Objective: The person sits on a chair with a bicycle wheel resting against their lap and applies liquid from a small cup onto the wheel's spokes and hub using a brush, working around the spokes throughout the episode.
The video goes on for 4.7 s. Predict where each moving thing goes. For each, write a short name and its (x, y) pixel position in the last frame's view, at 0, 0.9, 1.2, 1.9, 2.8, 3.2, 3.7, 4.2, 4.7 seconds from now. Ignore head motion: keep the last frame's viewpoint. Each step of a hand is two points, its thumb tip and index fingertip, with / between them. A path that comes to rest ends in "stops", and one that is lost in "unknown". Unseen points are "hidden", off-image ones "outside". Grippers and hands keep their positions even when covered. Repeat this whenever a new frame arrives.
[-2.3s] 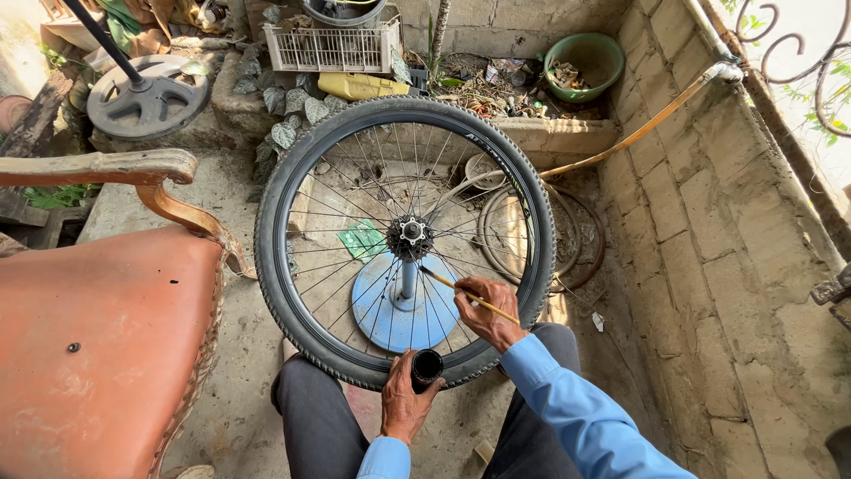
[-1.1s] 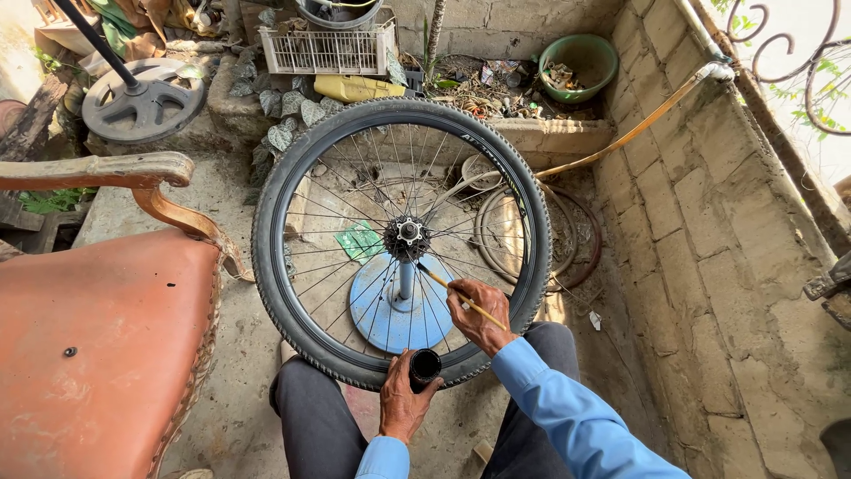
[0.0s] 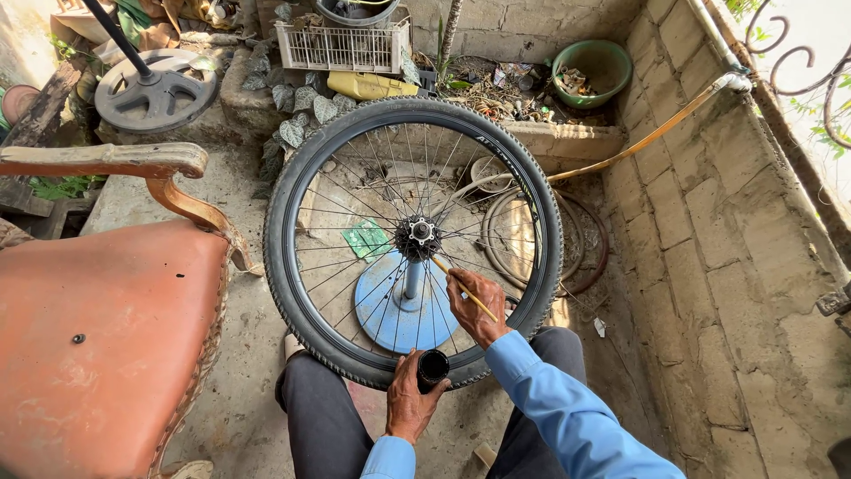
thin wooden paintbrush: (463, 286) (467, 304) (473, 306) (498, 281) (490, 293) (488, 291) (492, 282) (480, 279) (474, 312)
right hand: (449, 276)/(450, 269) (458, 296)/(461, 290) (463, 297)/(463, 290) (488, 276)/(490, 268) (479, 287)/(480, 282) (478, 288)/(477, 283) (481, 276)/(481, 269) (471, 278)/(470, 270) (463, 306)/(463, 298)

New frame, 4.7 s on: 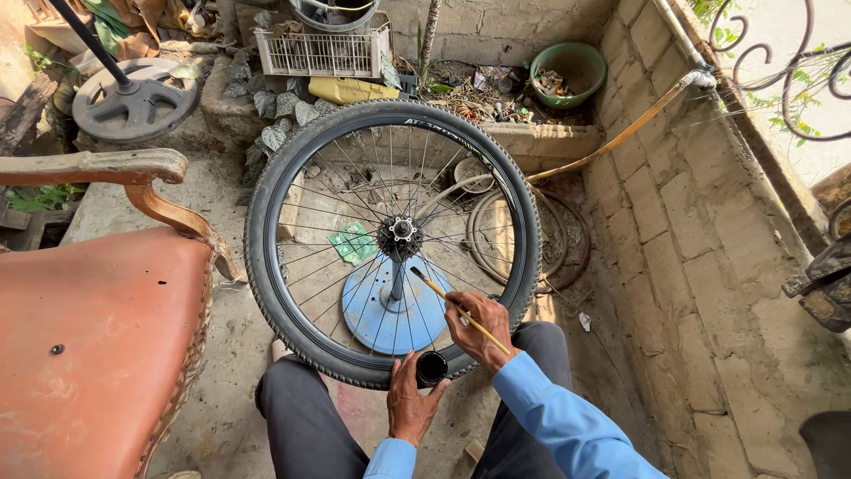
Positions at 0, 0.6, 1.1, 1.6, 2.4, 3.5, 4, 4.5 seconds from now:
thin wooden paintbrush: (460, 310) (449, 287) (440, 291) (446, 287) (449, 298) (446, 290) stops
right hand: (448, 304)/(448, 296) (436, 280)/(437, 271) (430, 288)/(430, 283) (438, 282)/(438, 276) (438, 294)/(439, 289) (437, 289)/(437, 283) (438, 293)/(438, 289) (436, 283)/(437, 275)

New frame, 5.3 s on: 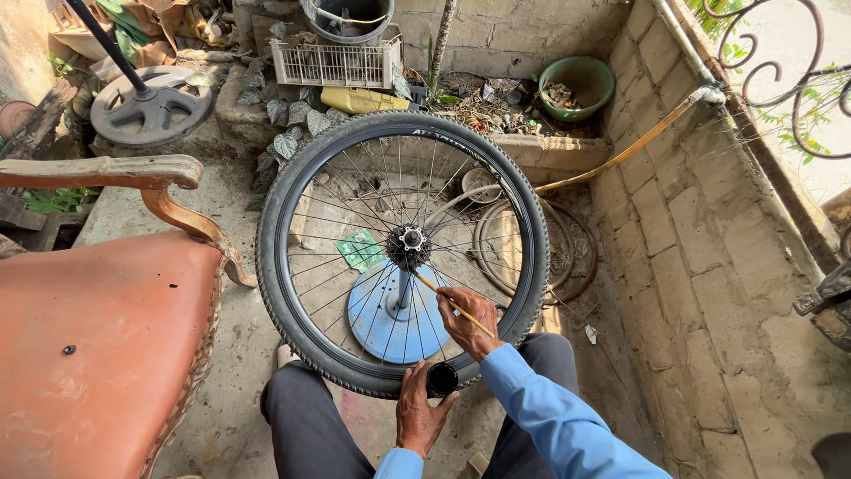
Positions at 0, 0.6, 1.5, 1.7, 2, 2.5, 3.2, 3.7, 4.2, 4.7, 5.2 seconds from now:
thin wooden paintbrush: (451, 302) (486, 313) (495, 303) (486, 282) (477, 260) (470, 255) stops
small black cup: (441, 381) (434, 373) (429, 351) (429, 350) (424, 348) (419, 352) stops
left hand: (461, 391)/(434, 358) (457, 383)/(430, 352) (449, 370)/(421, 337) (449, 369)/(421, 336) (444, 367)/(416, 333) (442, 369)/(414, 336) stops
right hand: (440, 299)/(440, 291) (473, 303)/(475, 296) (484, 295)/(485, 284) (476, 275)/(477, 266) (467, 249)/(462, 243) (457, 244)/(454, 239) (462, 246)/(455, 244) (454, 255)/(449, 243) stops

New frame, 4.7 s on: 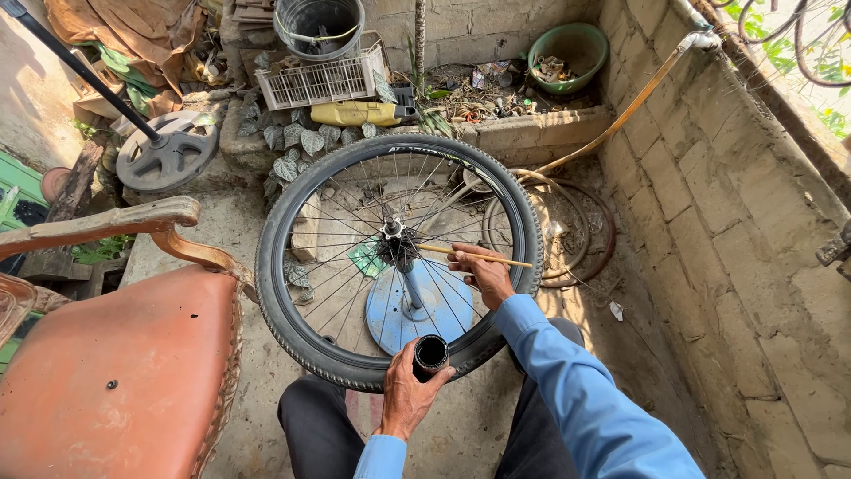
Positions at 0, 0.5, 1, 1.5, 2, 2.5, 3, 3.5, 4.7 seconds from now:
thin wooden paintbrush: (469, 254) (467, 255) (497, 264) (498, 279) (531, 299) (483, 318) (471, 320) (487, 317) (480, 281)
small black cup: (429, 355) (431, 356) (452, 350) (401, 336) (403, 332) (412, 334) (419, 334) (422, 334) (407, 339)
left hand: (453, 370)/(427, 342) (453, 371)/(426, 340) (474, 367)/(447, 336) (425, 344)/(391, 318) (426, 341)/(389, 318) (431, 344)/(397, 319) (437, 345)/(402, 319) (442, 345)/(407, 319) (427, 347)/(394, 325)
right hand: (455, 249)/(451, 240) (451, 248)/(449, 238) (495, 254)/(485, 248) (492, 272)/(486, 265) (517, 297)/(510, 290) (462, 320)/(460, 319) (456, 325)/(451, 319) (468, 322)/(467, 317) (469, 274)/(465, 265)

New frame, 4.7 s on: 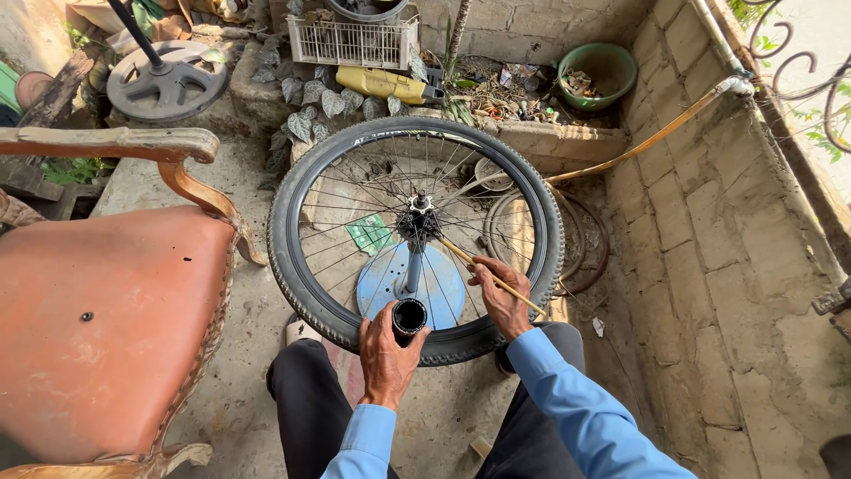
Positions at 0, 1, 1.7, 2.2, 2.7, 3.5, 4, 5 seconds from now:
thin wooden paintbrush: (489, 274) (469, 270) (466, 271) (469, 267) (472, 265) (487, 273) (479, 283) (463, 271)
small black cup: (408, 319) (422, 325) (426, 327) (430, 328) (442, 329) (423, 326) (404, 314) (408, 318)
left hand: (427, 331)/(397, 303) (438, 337)/(413, 308) (442, 339)/(416, 308) (445, 340)/(419, 310) (457, 341)/(429, 309) (446, 338)/(413, 306) (423, 329)/(390, 301) (428, 329)/(395, 302)
right hand: (480, 265)/(476, 256) (459, 258)/(459, 250) (454, 259)/(454, 251) (459, 259)/(461, 251) (462, 252)/(463, 244) (479, 263)/(477, 255) (473, 277)/(468, 269) (453, 261)/(456, 252)

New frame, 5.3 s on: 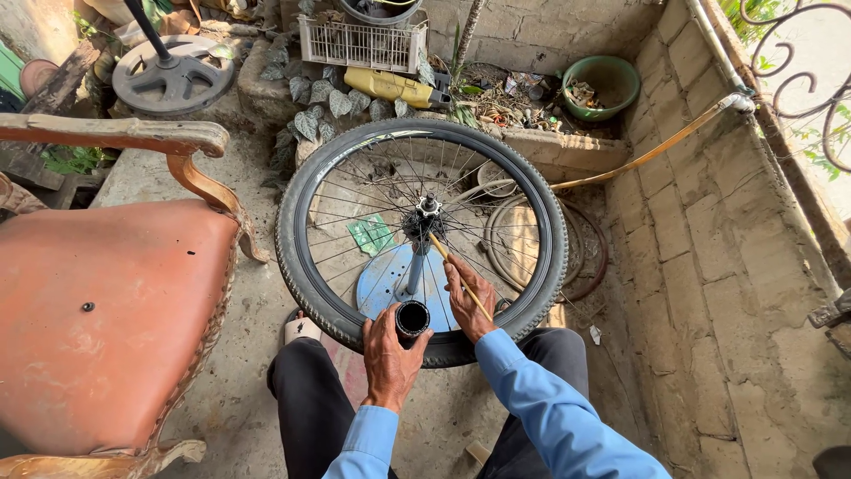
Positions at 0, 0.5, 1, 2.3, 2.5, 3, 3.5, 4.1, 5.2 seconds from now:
thin wooden paintbrush: (459, 274) (459, 279) (460, 279) (471, 268) (474, 273) (476, 294) (467, 290) (458, 271) (455, 272)
small black cup: (411, 321) (415, 322) (421, 325) (405, 316) (392, 312) (395, 309) (411, 317) (419, 326) (423, 327)
left hand: (430, 332)/(400, 305) (431, 335)/(402, 307) (436, 338)/(409, 309) (426, 327)/(393, 299) (414, 324)/(380, 300) (416, 321)/(382, 295) (429, 330)/(396, 302) (438, 337)/(407, 308) (440, 338)/(412, 309)
right hand: (448, 266)/(448, 254) (448, 266)/(454, 254) (449, 271)/(455, 259) (459, 259)/(462, 252) (463, 262)/(463, 255) (468, 283)/(463, 275) (457, 282)/(457, 270) (448, 269)/(450, 255) (445, 268)/(446, 255)

